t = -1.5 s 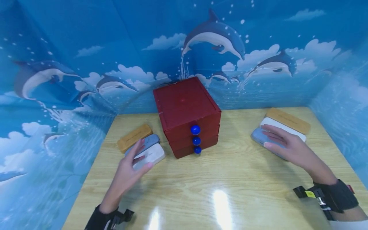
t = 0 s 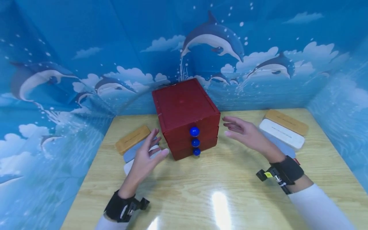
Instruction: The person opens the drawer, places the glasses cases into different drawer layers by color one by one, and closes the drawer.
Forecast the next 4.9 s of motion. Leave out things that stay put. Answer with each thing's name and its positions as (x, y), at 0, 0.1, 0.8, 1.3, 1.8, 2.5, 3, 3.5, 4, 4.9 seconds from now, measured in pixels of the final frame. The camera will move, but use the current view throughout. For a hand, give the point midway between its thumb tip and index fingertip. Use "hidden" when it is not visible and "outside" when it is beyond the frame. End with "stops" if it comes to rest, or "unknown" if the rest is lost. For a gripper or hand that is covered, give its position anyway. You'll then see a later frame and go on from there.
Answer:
red three-drawer cabinet: (187, 118) (187, 118) (187, 118) (187, 117) (187, 118) (192, 119) (196, 120) (201, 120) (204, 119) (208, 117)
red drawer with blue knob: (193, 130) (193, 130) (193, 130) (193, 130) (193, 130) (196, 131) (199, 133) (202, 134) (205, 133) (209, 130)
left hand: (160, 139) (161, 137) (164, 128) (166, 128) (167, 130) (169, 129) (171, 129) (175, 127) (177, 126) (183, 122)
right hand: (225, 125) (222, 124) (216, 117) (215, 113) (213, 112) (218, 116) (222, 120) (226, 123) (230, 123) (233, 120)

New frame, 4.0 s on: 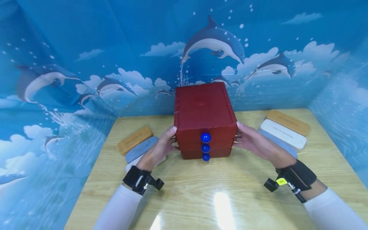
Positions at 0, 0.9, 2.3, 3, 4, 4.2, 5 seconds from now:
red drawer with blue knob: (206, 134) (209, 131) (210, 130) (210, 130) (210, 134) (210, 137) (211, 141)
left hand: (178, 126) (184, 123) (189, 116) stops
right hand: (230, 124) (234, 121) (229, 140) (207, 137) (207, 140) (207, 144) (208, 154)

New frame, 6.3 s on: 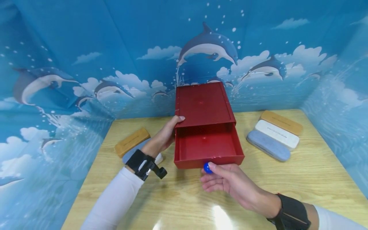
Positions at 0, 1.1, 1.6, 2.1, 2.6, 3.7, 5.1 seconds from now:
red drawer with blue knob: (208, 148) (209, 152) (209, 153) stops
right hand: (205, 169) (208, 180) (208, 183) (210, 188) (210, 189) (231, 197) (263, 148)

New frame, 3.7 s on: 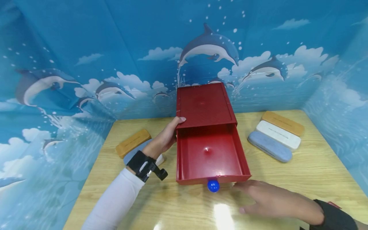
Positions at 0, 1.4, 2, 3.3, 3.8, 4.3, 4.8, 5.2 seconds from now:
blue glasses case: (270, 146) (270, 146) (269, 146) (265, 147) (269, 142) (274, 130) (270, 121) (250, 120)
right hand: (232, 198) (264, 149) (267, 147) (263, 148) (268, 143) (274, 131) (270, 121) (251, 121)

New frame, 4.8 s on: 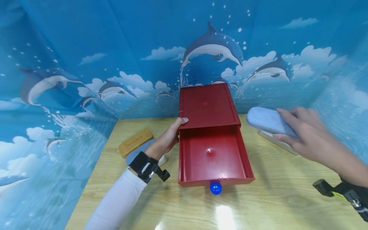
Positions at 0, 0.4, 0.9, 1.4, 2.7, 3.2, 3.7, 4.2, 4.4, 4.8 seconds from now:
blue glasses case: (275, 123) (254, 122) (224, 136) (214, 141) (210, 141) stops
right hand: (275, 123) (256, 123) (226, 136) (214, 143) (207, 143) (208, 142) (210, 141) (223, 111) (228, 107) (224, 116)

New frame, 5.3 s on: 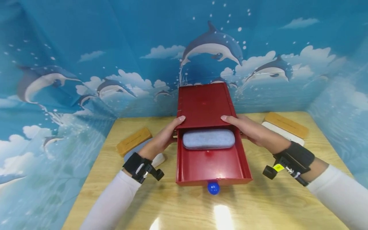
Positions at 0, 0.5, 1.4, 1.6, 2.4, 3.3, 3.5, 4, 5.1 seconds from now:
blue glasses case: (140, 149) (140, 149) (140, 149) (140, 149) (142, 149) (142, 148) (143, 145) (143, 140) (157, 130)
left hand: (185, 119) (172, 126) (145, 146) (142, 149) (142, 148) (142, 148) (141, 144) (142, 138) (153, 130)

